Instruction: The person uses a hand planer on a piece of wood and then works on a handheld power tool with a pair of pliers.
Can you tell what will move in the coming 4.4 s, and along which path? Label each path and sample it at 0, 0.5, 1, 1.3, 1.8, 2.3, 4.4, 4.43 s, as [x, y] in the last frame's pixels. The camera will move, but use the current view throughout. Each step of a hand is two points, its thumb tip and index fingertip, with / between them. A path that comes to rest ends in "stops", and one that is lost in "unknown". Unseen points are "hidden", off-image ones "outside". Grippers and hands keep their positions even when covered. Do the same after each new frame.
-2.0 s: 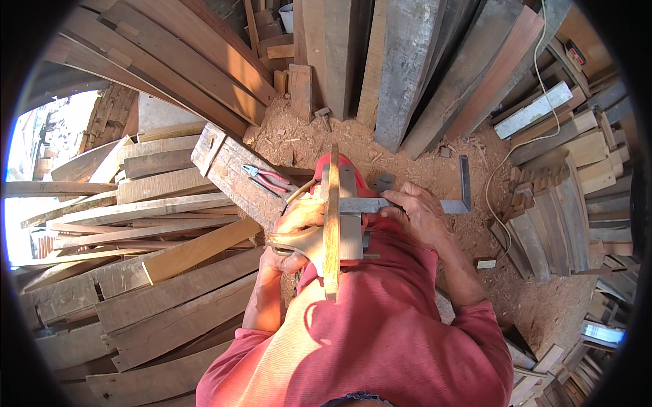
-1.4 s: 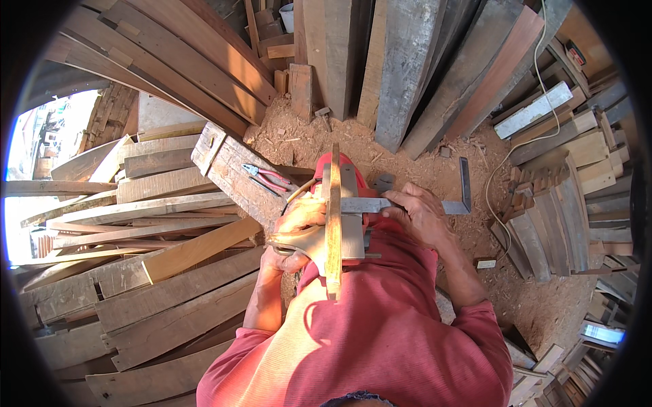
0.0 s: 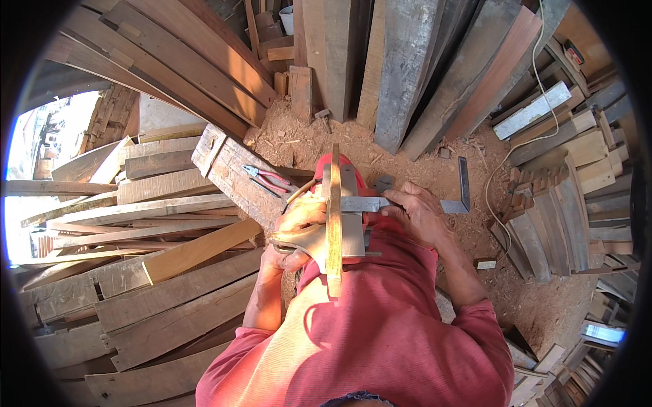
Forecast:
metal try square: [449, 207] [449, 206] [449, 206] [448, 207] [454, 253] [458, 258] [468, 319] [468, 319]

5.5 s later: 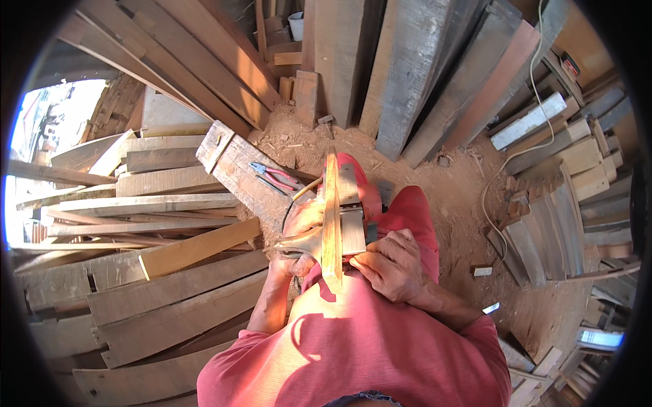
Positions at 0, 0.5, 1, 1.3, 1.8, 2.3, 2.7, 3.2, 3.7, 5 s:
red electric hand planer with wooden fence: [345, 221] [346, 204] [343, 195] [338, 194] [337, 195] [335, 193] [334, 193] [333, 194] [334, 191] [344, 187]
left hand: [327, 252]/[332, 220] [330, 202]/[332, 192] [329, 194]/[328, 182] [322, 194]/[323, 179] [322, 193]/[323, 179] [322, 193]/[323, 177] [322, 192]/[323, 174] [322, 193]/[319, 171] [323, 190]/[320, 171] [316, 185]/[314, 166]
right hand: [357, 263]/[361, 258] [358, 217]/[371, 209] [352, 202]/[360, 198] [346, 200]/[351, 194] [345, 201]/[352, 196] [346, 196]/[353, 192] [347, 194]/[352, 189] [342, 198]/[350, 192] [345, 191]/[351, 187] [384, 182]/[390, 178]

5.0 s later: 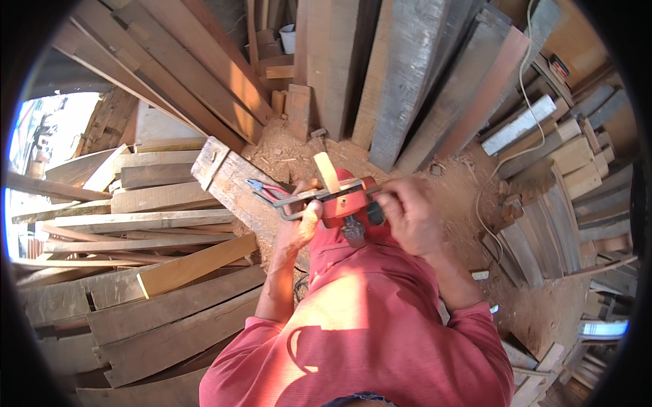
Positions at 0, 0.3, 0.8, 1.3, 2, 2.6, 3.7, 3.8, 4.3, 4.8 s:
red electric hand planer with wooden fence: [342, 203] [339, 203] [349, 208] [338, 226] [303, 212] [323, 202] [322, 192] [321, 193] [329, 202] [334, 198]
red-handled pliers: [268, 190] [268, 190] [268, 190] [268, 190] [279, 195] [334, 104] [344, 228] [344, 225] [391, 190] [318, 261]
left hand: [315, 203]/[311, 184] [307, 198]/[309, 182] [322, 211]/[323, 190] [333, 260]/[329, 223] [293, 237]/[298, 208] [292, 207]/[294, 194] [303, 190]/[311, 181] [302, 190]/[311, 182] [304, 200]/[312, 192] [307, 197]/[313, 190]
right hand: [382, 199]/[388, 194] [448, 288]/[454, 287] [442, 177]/[445, 179] [290, 195]/[285, 177] [298, 190]/[297, 184] [383, 162]/[373, 143] [363, 258]/[358, 260] [368, 255]/[363, 258] [398, 231]/[382, 223] [345, 296]/[334, 300]

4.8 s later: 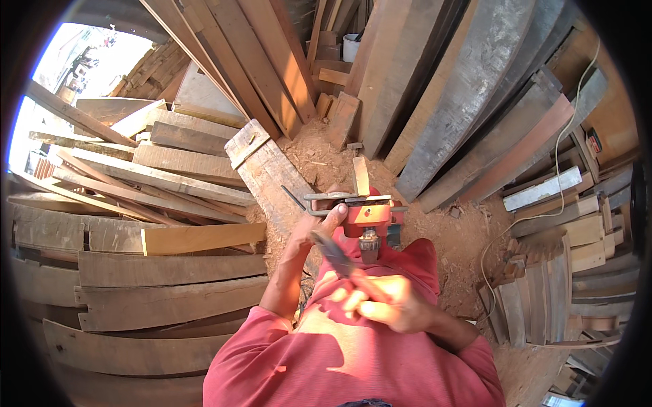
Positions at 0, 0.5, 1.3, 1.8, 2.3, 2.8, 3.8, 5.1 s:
red electric hand planer with wooden fence: [368, 214] [370, 209] [371, 212] [364, 208] [368, 207] [357, 199] [362, 172] [384, 215]
red-handled pliers: [348, 269] [314, 243] [308, 251] [299, 250] [304, 247] [354, 224] [366, 191] [407, 300]
left hand: [344, 206]/[349, 201] [348, 203]/[354, 198] [351, 207]/[354, 202] [349, 222]/[350, 213] [340, 251]/[335, 233] [332, 203]/[332, 197] [342, 180]/[335, 173] [364, 204]/[370, 195]
right hand: [360, 307]/[348, 308] [310, 281]/[301, 277] [309, 287]/[302, 290] [300, 280]/[299, 285] [301, 278]/[303, 285] [363, 268]/[370, 254] [375, 207]/[388, 194] [413, 311]/[411, 303]

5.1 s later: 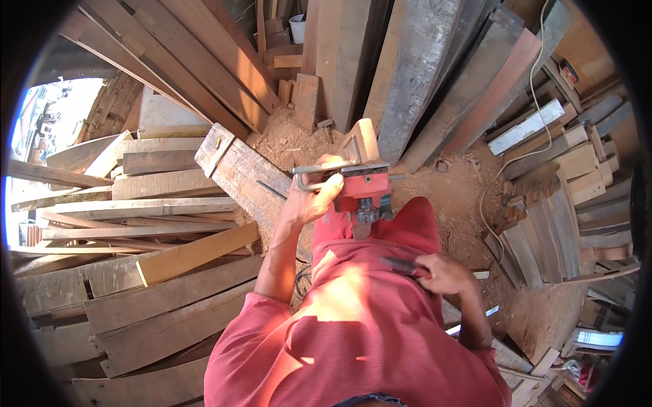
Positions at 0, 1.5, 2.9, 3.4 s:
red electric hand planer with wooden fence: [363, 184] [317, 179] [348, 217] [348, 221]
metal try square: [457, 329] [457, 329] [413, 184] [399, 189]
left hand: [338, 177]/[342, 167] [279, 173]/[280, 162] [314, 255]/[319, 229] [313, 265]/[319, 232]
right hand: [420, 277]/[415, 269] [490, 296]/[494, 301] [431, 192]/[447, 204] [412, 199]/[428, 206]

